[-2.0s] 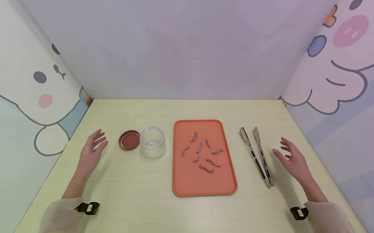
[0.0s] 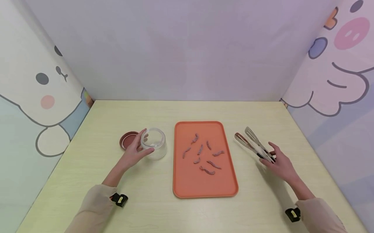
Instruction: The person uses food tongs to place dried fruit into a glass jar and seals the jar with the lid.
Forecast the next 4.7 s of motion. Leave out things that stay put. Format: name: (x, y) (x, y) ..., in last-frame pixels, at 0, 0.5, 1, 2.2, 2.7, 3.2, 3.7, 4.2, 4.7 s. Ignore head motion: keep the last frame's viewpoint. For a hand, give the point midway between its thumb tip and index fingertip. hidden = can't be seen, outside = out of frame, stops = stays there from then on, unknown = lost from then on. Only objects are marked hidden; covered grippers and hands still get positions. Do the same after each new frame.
metal food tongs: (259, 149) (257, 146) (248, 154) (247, 159) (247, 157) (239, 150) (226, 143) (207, 136) (190, 135)
dried fruit strip: (218, 154) (218, 154) (218, 154) (217, 155) (217, 152) (208, 145) (194, 138) (174, 133) (157, 134)
right hand: (268, 152) (263, 151) (254, 159) (250, 163) (251, 160) (243, 154) (229, 146) (210, 139) (193, 138)

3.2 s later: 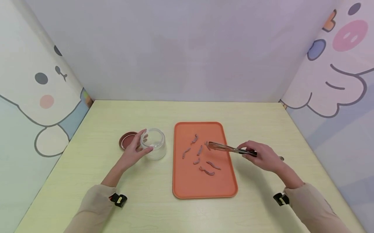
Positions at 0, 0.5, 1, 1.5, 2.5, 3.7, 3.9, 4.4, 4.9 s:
metal food tongs: (239, 151) (226, 143) (207, 137) (190, 136) (209, 130) (236, 156) (233, 157) stops
dried fruit strip: (208, 145) (194, 138) (174, 133) (157, 134) hidden hidden hidden hidden hidden
right hand: (242, 154) (228, 147) (210, 140) (193, 138) (211, 133) (240, 160) (237, 162) stops

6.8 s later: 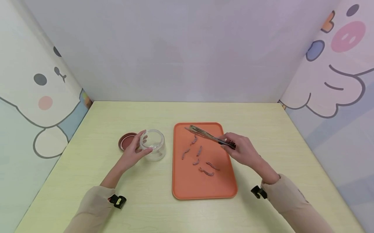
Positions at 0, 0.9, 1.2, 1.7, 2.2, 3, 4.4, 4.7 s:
metal food tongs: (218, 140) (184, 142) (180, 143) (190, 138) (223, 142) (246, 168) (240, 170) (240, 168)
short dried fruit strip: (189, 130) (153, 136) (149, 136) hidden hidden hidden hidden hidden
right hand: (221, 145) (187, 146) (182, 147) (193, 143) (226, 147) (251, 173) (243, 175) (243, 172)

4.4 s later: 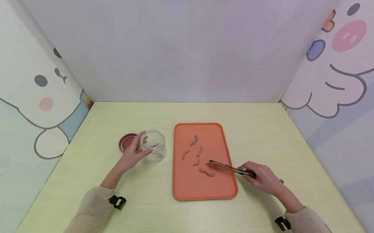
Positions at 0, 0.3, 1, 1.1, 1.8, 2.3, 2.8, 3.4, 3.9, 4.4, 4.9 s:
metal food tongs: (240, 171) (240, 169) (237, 155) (235, 152) (214, 149) (200, 143) (185, 139) (184, 138) (216, 132) (221, 145) (216, 149)
long dried fruit strip: (213, 166) (212, 162) (209, 149) (207, 146) (185, 144) (171, 140) (157, 137) (155, 145) stops
right hand: (243, 176) (243, 173) (240, 160) (238, 157) (216, 153) (203, 148) (188, 143) (186, 142) (219, 136) (224, 148) (218, 153)

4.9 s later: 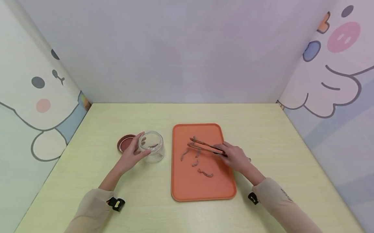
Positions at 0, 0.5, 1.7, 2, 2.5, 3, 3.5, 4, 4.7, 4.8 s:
metal food tongs: (214, 150) (213, 149) (219, 142) (220, 141) (210, 137) (192, 140) (178, 141) (179, 141) (218, 141) (222, 144)
curled dried fruit strip: (193, 141) (193, 141) (195, 134) (193, 132) (182, 127) (164, 131) (150, 134) hidden hidden hidden
right hand: (216, 153) (216, 153) (222, 147) (222, 145) (213, 142) (196, 144) (181, 145) (181, 145) (220, 146) (224, 148)

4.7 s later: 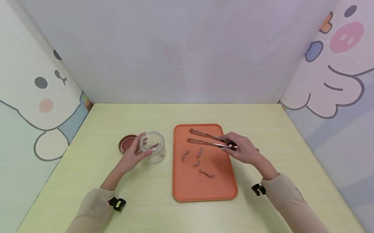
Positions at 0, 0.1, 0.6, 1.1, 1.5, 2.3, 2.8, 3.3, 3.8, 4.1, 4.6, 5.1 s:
metal food tongs: (219, 142) (223, 145) (230, 161) (233, 172) (230, 174) (229, 173) (231, 170) (232, 158) (223, 144) (214, 144) (200, 141) (187, 135)
wavy dried fruit strip: (207, 174) (207, 174) (207, 174) (207, 174) (207, 174) (207, 173) (206, 170) (206, 157) (197, 143) (189, 143) (177, 142) (163, 137)
right hand: (221, 146) (225, 149) (233, 165) (237, 176) (234, 177) (233, 178) (235, 175) (235, 164) (226, 150) (217, 148) (203, 146) (189, 139)

